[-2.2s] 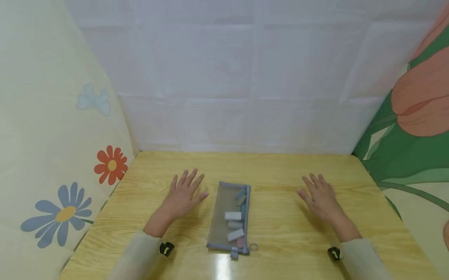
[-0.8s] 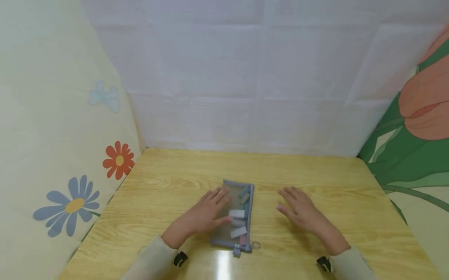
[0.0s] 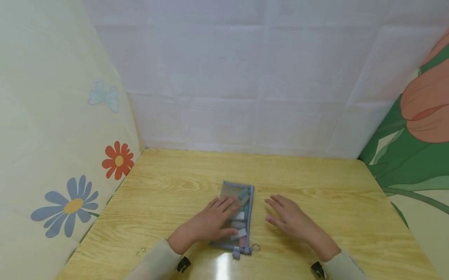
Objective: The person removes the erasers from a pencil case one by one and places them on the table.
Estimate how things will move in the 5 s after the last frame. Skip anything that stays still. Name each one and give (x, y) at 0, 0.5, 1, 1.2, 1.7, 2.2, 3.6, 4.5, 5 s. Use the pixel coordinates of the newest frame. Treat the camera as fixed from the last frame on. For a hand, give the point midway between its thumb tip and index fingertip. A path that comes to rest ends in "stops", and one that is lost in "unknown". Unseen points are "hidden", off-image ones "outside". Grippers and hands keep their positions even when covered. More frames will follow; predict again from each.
right hand: (258, 208) (253, 215) (247, 226) (245, 230) (244, 239) (243, 245) (242, 246) (244, 238) (244, 227)

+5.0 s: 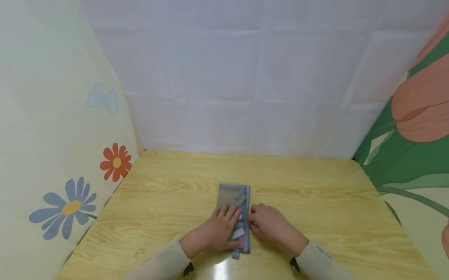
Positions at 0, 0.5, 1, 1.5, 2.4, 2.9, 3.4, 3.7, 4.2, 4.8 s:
right hand: (242, 226) (242, 220) (242, 214) (243, 207) (244, 195) (245, 190) stops

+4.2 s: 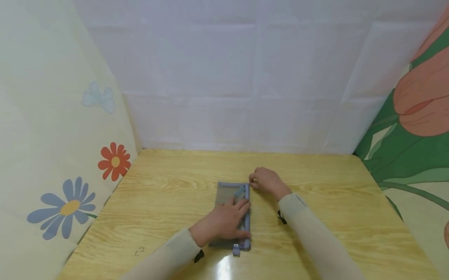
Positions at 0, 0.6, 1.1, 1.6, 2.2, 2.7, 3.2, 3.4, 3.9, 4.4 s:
left hand: (244, 219) (244, 217) (238, 211) (233, 210) (225, 211) (218, 213) (216, 216) stops
right hand: (245, 185) (244, 185) (244, 198) (242, 216) (241, 219) (242, 219) (243, 218) (244, 218) (238, 209) (231, 208)

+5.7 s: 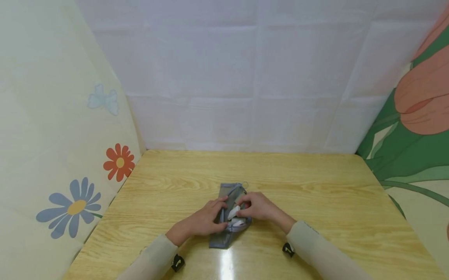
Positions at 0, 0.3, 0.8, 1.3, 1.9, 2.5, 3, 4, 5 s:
white eraser: (234, 212) (234, 212) (235, 211) (241, 205) (253, 199) (264, 196) (271, 194) (276, 195) (278, 197)
right hand: (229, 212) (229, 212) (230, 210) (237, 204) (249, 197) (260, 194) (268, 191) (273, 193) (275, 198)

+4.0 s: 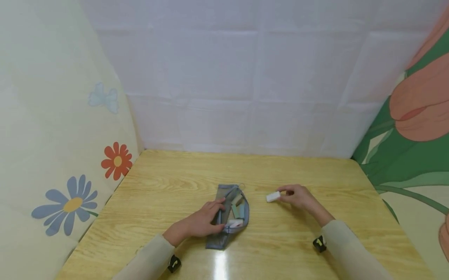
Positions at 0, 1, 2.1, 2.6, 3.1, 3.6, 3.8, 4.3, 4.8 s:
right hand: (270, 195) (272, 200) (268, 195) (258, 196) (250, 200) (244, 204) (242, 205) (238, 208) (235, 210)

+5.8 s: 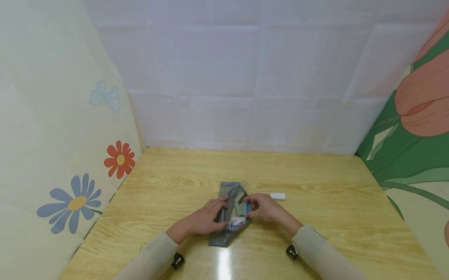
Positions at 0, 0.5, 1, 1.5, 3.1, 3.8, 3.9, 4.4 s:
blue eraser: (244, 208) (245, 208) (248, 205) (255, 203) (282, 196) (288, 196) (289, 196) (291, 198)
right hand: (237, 210) (236, 209) (240, 206) (247, 203) (274, 196) (281, 196) stops

